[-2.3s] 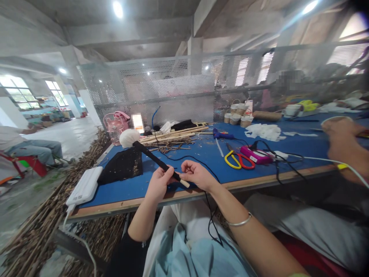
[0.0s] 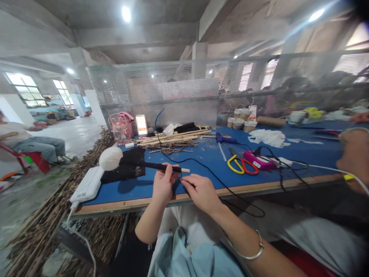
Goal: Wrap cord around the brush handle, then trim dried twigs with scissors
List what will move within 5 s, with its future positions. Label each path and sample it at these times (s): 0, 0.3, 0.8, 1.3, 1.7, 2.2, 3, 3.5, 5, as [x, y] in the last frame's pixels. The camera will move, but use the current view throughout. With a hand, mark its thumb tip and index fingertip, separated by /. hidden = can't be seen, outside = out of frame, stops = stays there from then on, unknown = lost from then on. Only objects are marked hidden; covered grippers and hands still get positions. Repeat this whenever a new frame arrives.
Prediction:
white-headed brush with black-wrapped handle: [144, 165] [147, 163] [151, 162] [158, 167] stops
long black cord: [206, 167] [196, 161] [209, 168] [214, 172] [213, 173] [198, 161] [191, 159] [197, 161] [203, 165]
left hand: [172, 165]/[169, 166] [177, 167]/[174, 168] [180, 170]/[177, 169] [193, 178]/[191, 170] [188, 179]/[187, 179] [189, 180]/[193, 172] [188, 175]/[190, 176] [187, 179]/[190, 170] [189, 175]/[191, 170]
right hand: [183, 181]/[178, 182] [189, 170]/[185, 172] [188, 170]/[188, 176] [193, 168]/[192, 173] [191, 171]/[191, 176] [191, 174]/[191, 176] [193, 165]/[191, 167] [190, 173]/[187, 175] [192, 177]/[188, 177]

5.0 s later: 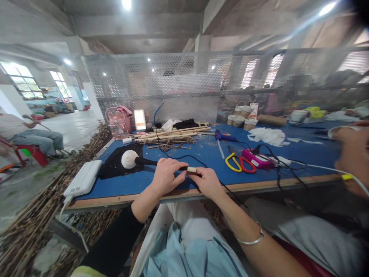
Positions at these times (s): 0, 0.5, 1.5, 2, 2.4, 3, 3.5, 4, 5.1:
long black cord: [201, 162] [196, 158] [207, 167] [191, 157] [192, 156] [197, 159] [192, 156] [201, 161] [193, 156]
right hand: [188, 173]/[185, 174] [191, 173]/[187, 175] [189, 181]/[185, 184] [190, 168]/[186, 171] [190, 166]/[188, 170] [190, 174]/[187, 177] [190, 168]/[187, 172] [188, 173]/[186, 177] [190, 167]/[189, 170]

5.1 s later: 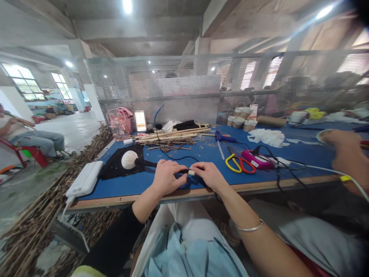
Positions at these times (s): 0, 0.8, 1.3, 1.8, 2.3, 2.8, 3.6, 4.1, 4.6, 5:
white-headed brush with black-wrapped handle: [153, 165] [152, 165] [153, 166] [154, 161] [150, 165] [146, 164] [146, 164] [149, 164] [145, 163] [145, 164]
long black cord: [193, 157] [191, 157] [193, 158] [198, 160] [180, 158] [175, 148] [179, 159] [180, 159] [192, 158] [188, 158]
left hand: [186, 175]/[187, 171] [186, 174]/[186, 171] [186, 176]/[187, 172] [188, 163]/[189, 161] [184, 174]/[184, 170] [182, 166]/[180, 163] [180, 169]/[181, 166] [182, 174]/[183, 170] [179, 165]/[180, 160] [179, 169]/[180, 165]
right hand: [191, 168]/[189, 171] [191, 167]/[188, 169] [189, 169]/[188, 172] [189, 170]/[187, 176] [188, 161]/[184, 165] [183, 156]/[181, 159] [183, 167]/[181, 170] [183, 166]/[184, 169] [181, 168]/[180, 173] [182, 167]/[182, 170]

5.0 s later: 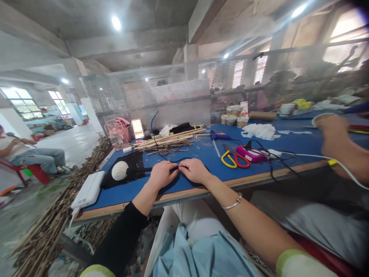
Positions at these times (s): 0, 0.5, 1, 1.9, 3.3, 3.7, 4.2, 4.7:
white-headed brush with black-wrapped handle: [144, 169] [145, 169] [145, 170] [144, 168] [144, 175] [136, 172] [132, 165] [139, 172]
long black cord: [184, 159] [176, 163] [179, 161] [185, 159] [190, 166] [182, 164] [171, 167] [186, 170]
scissors with red and yellow handles: [233, 158] [233, 158] [233, 158] [233, 158] [230, 157] [228, 160] [231, 161] [229, 164]
left hand: [177, 171]/[178, 167] [178, 167]/[177, 163] [178, 169]/[178, 166] [177, 165]/[177, 160] [179, 183]/[182, 179] [168, 168]/[170, 163] [162, 155]/[163, 150] [174, 179]/[177, 174]
right hand: [180, 168]/[180, 171] [179, 164]/[178, 167] [180, 167]/[180, 171] [179, 171]/[181, 175] [227, 158]/[227, 155] [230, 161]/[226, 147] [178, 179]/[171, 177] [213, 157]/[212, 147]

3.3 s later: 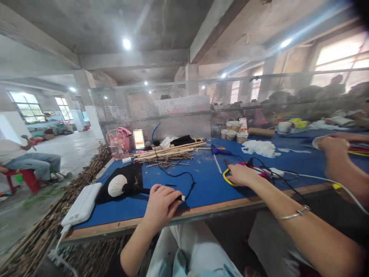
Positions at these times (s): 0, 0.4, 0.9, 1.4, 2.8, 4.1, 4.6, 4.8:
white-headed brush with black-wrapped handle: [143, 190] [136, 187] [133, 180] [139, 188] [133, 190] [148, 174] [149, 167] [150, 169]
long black cord: [192, 183] [184, 181] [172, 183] [188, 188] [177, 183] [181, 191] [175, 180] [176, 180]
black cord offcut: hidden hidden hidden hidden hidden [172, 151] [170, 143] [169, 119]
scissors with red and yellow handles: [232, 175] [230, 178] [235, 182] [232, 183] [210, 184] [204, 166] stops
left hand: [180, 201]/[183, 197] [169, 185]/[172, 179] [163, 171]/[165, 166] [175, 198]/[178, 192] [163, 199]/[167, 192] [180, 171]/[181, 168] [179, 163]/[181, 163] [179, 165]/[181, 166]
right hand: [229, 176]/[229, 172] [231, 179]/[228, 164] [178, 197]/[171, 193] [214, 173]/[214, 163] [196, 175]/[209, 191] [186, 171]/[177, 164] [183, 145]/[183, 145] [185, 122]/[184, 116]

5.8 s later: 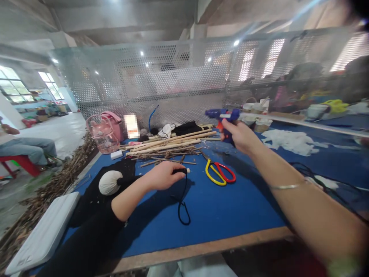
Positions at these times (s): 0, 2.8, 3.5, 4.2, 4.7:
long black cord: [182, 202] [184, 197] [194, 190] [188, 163] [191, 165]
blue hot glue gun: [225, 119] [232, 140] [231, 146] stops
left hand: [185, 175]/[188, 171] [184, 174]/[188, 170] [184, 169]/[187, 162] [188, 176]/[190, 172] [185, 170]/[188, 165]
right hand: [215, 132]/[214, 134] [239, 145]/[235, 140] [190, 180]/[189, 189] [196, 161]/[191, 162] [187, 164]/[187, 167]

